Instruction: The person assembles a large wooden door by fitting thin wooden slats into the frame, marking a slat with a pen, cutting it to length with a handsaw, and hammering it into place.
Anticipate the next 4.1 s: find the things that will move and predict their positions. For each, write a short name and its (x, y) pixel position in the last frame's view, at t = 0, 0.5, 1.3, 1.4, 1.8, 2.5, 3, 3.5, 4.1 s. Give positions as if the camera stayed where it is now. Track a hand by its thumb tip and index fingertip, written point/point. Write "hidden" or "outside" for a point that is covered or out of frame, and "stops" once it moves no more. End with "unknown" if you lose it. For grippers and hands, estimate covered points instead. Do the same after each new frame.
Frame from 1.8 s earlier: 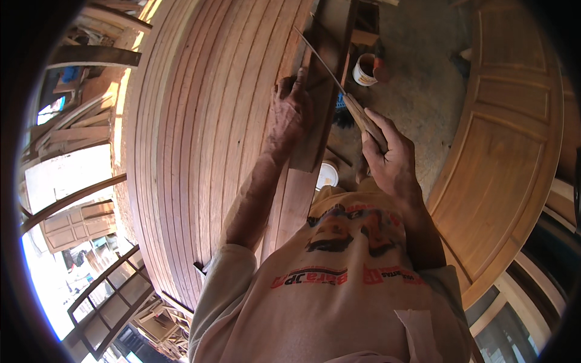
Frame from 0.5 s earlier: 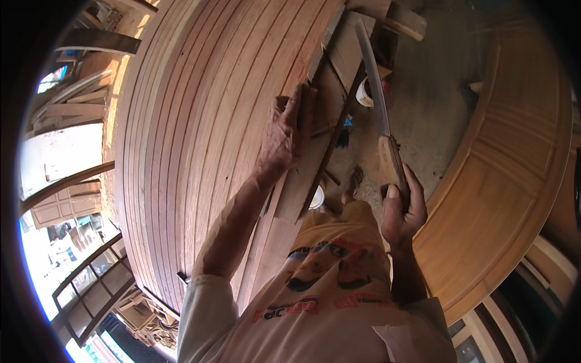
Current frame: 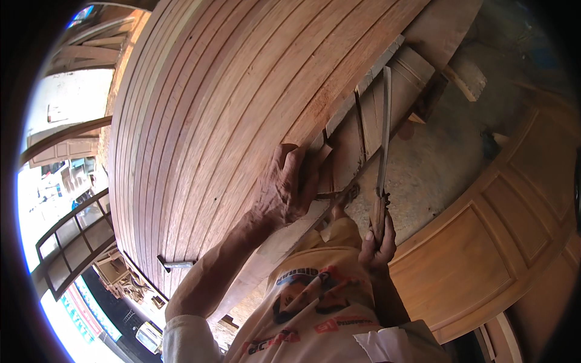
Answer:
handsaw with wooden handle: (381, 177) (377, 175) (348, 222) (343, 229) (331, 243) (356, 247) (369, 249) (359, 245) (347, 240)
long thin wooden slat: (316, 162) (315, 160) (327, 139) (328, 137) (326, 133) (330, 126) (332, 130) (331, 125) (328, 135)
left hand: (309, 175)/(312, 146) (306, 179)/(302, 148) (318, 155)/(324, 127) (322, 153)/(324, 127) (325, 146)/(325, 121) (324, 144)/(329, 109) (325, 150)/(334, 118) (323, 147)/(329, 113) (326, 157)/(327, 134)
right hand: (368, 234)/(387, 212) (371, 225)/(385, 204) (344, 274)/(364, 254) (339, 277)/(358, 256) (331, 282)/(347, 264) (356, 288)/(366, 268) (381, 290)/(381, 270) (384, 283)/(377, 269) (351, 282)/(360, 262)

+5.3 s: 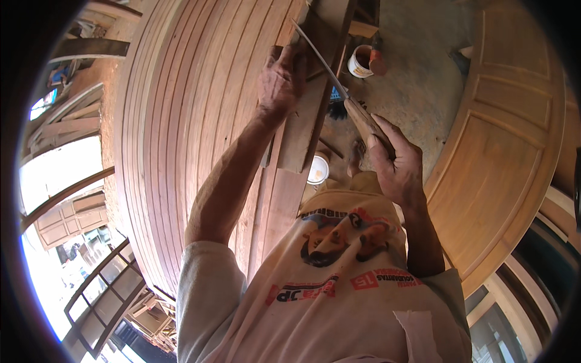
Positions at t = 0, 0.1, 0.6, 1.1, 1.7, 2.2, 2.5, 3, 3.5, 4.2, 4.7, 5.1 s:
handsaw with wooden handle: (346, 96) (347, 97) (349, 96) (336, 79) (330, 76) (329, 70) (322, 61) (337, 90) (335, 90) (335, 88) (339, 94) (338, 93)
right hand: (372, 139)/(373, 118) (373, 138)/(374, 118) (373, 132)/(374, 112) (360, 118)/(359, 102) (352, 112)/(354, 98) (347, 106)/(351, 92) (342, 98)/(344, 88) (353, 118)/(355, 107) (351, 116)/(354, 101) (354, 116)/(356, 103) (354, 118)/(356, 105) (351, 122)/(354, 103)

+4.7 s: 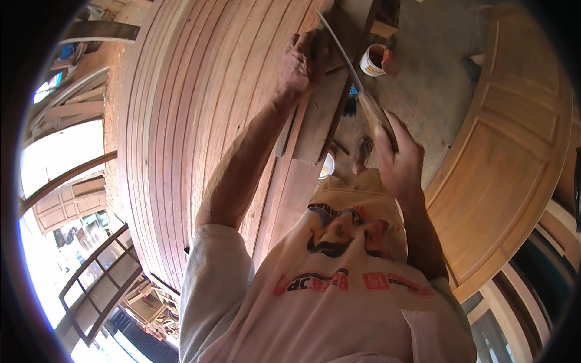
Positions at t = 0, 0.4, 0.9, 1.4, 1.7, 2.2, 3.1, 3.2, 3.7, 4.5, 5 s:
handsaw with wooden handle: (360, 90) (358, 89) (350, 53) (357, 73) (345, 50) (363, 84) (383, 108) (369, 83) (360, 54) (358, 60) (368, 98)
right hand: (375, 115)/(376, 103) (370, 119)/(374, 101) (362, 88)/(363, 80) (373, 113)/(374, 98) (361, 94)/(363, 78) (375, 122)/(380, 103) (379, 138)/(386, 121) (368, 121)/(374, 106) (356, 93)/(360, 82) (366, 90)/(367, 86) (382, 122)/(382, 112)

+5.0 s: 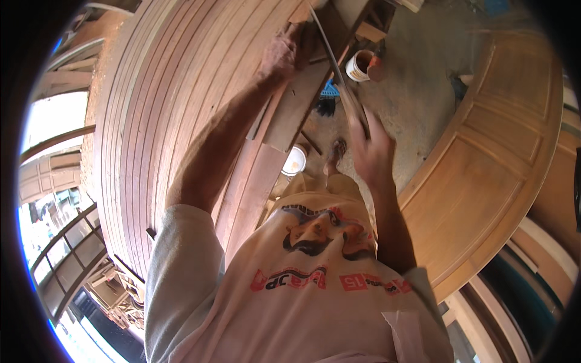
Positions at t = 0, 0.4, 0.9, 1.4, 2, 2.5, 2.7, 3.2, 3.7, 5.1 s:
handsaw with wooden handle: (341, 83) (347, 90) (351, 104) (372, 102) (357, 103) (371, 85) (356, 67) (266, 48) (264, 57) (264, 57)
long thin wooden slat: (308, 28) (310, 28) (305, 28) (307, 30) (298, 52) (296, 49) (301, 43) (316, 36) (352, 75) (314, 151)
left hand: (315, 38)/(309, 21) (313, 39)/(310, 25) (312, 40)/(306, 25) (308, 40)/(302, 24) (302, 62)/(301, 41) (287, 70)/(291, 53) (291, 73)/(295, 53) (300, 74)/(302, 48) (334, 118)/(332, 88) (328, 175)/(294, 147)
right hand: (354, 113)/(356, 105) (356, 119)/(357, 106) (367, 136)/(368, 122) (378, 146)/(386, 131) (369, 149)/(375, 133) (387, 129)/(392, 112) (374, 114)/(381, 93) (287, 89)/(289, 82) (378, 38)/(363, 53) (383, 48)/(363, 62)

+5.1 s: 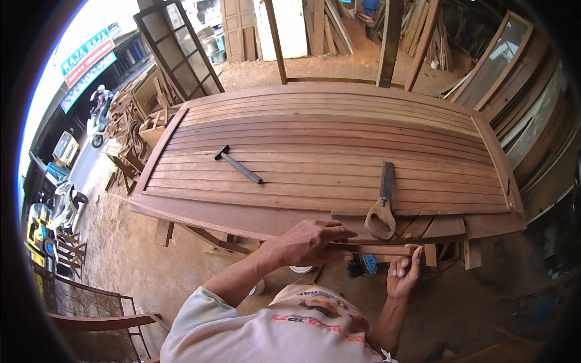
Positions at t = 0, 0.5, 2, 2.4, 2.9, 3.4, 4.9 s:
long thin wooden slat: (350, 248) (241, 243) (515, 251) (549, 234) (554, 203) (534, 173) (532, 122)
left hand: (345, 257)/(349, 234) (243, 255)/(236, 245) (518, 250)/(507, 258) (552, 232)/(543, 243) (556, 201)/(551, 211) (534, 168)/(531, 176) (541, 107)/(534, 109)
right hand: (422, 251)/(408, 247) (414, 263)/(403, 268) (493, 307)/(489, 305) (518, 279)/(513, 278) (538, 227)/(533, 226) (530, 188)/(527, 190) (501, 127)/(500, 130)

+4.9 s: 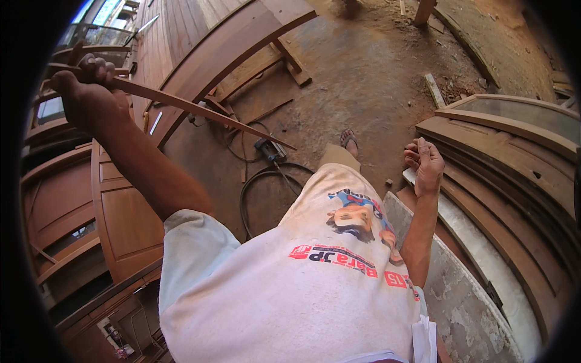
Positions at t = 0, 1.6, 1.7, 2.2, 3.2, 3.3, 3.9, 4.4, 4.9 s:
long thin wooden slat: (118, 83) (212, 61) (222, 64) (244, 14) outside outside outside outside outside
left hand: (56, 79)/(88, 54) (158, 79)/(171, 61) (149, 93)/(161, 71) (120, 58)/(127, 59) (164, 22)/(165, 28) (165, 19)/(166, 26) outside outside outside
right hand: (421, 140)/(414, 141) (384, 48)/(379, 37) (383, 44)/(379, 38) (327, 3)/(321, 3) outside outside outside outside outside

